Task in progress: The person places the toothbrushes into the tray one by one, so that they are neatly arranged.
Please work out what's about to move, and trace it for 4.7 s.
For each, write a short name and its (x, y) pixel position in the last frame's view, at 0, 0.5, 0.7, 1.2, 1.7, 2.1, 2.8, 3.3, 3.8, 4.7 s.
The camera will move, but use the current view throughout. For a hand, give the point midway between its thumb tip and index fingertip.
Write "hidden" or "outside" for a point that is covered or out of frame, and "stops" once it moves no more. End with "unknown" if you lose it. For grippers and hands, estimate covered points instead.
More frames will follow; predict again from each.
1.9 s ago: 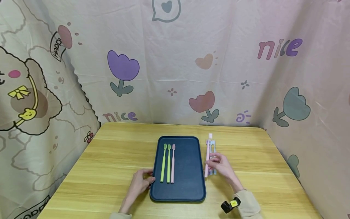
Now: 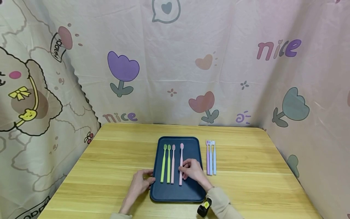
right hand: (176, 169) (175, 169) (175, 168) (175, 168) (175, 168) (174, 168) (174, 167) (174, 167) (200, 159) (214, 159)

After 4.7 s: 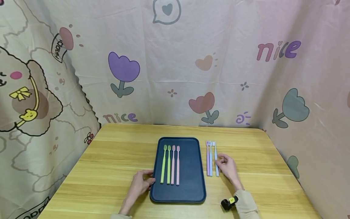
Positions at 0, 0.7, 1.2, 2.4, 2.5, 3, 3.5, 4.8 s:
light blue toothbrush: (216, 159) (216, 159) (217, 159) (214, 157) (212, 157) (200, 161) (191, 163) (185, 165)
right hand: (214, 160) (214, 162) (214, 162) (211, 161) (209, 161) (197, 165) (189, 167) (181, 168)

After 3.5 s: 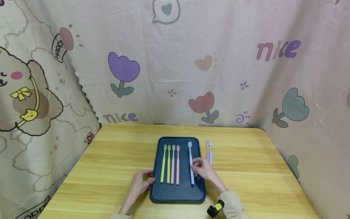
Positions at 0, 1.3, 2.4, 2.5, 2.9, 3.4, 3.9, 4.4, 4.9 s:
light blue toothbrush: (191, 162) (184, 164) stops
right hand: (188, 167) (181, 168) stops

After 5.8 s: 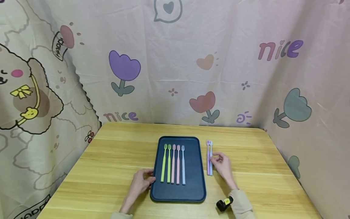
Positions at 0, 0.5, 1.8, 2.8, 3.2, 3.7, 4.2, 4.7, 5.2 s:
light blue toothbrush: (211, 158) (211, 158) (212, 158) (213, 159) (208, 158) (201, 160) (195, 162) (191, 163) (190, 164)
right hand: (208, 158) (209, 160) (209, 161) (210, 162) (205, 162) (198, 164) (191, 166) (187, 167) (186, 168)

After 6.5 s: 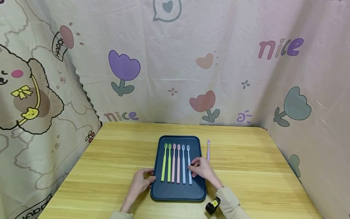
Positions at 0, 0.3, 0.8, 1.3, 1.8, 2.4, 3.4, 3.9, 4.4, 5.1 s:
right hand: (186, 168) (186, 169) (186, 168) (186, 168) (186, 168) (188, 165) (204, 159) stops

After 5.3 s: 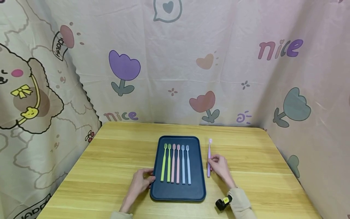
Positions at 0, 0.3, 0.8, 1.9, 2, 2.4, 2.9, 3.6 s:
purple toothbrush: (209, 158) (208, 157) (200, 161) (196, 163) stops
right hand: (206, 162) (204, 161) (196, 166) (192, 168) stops

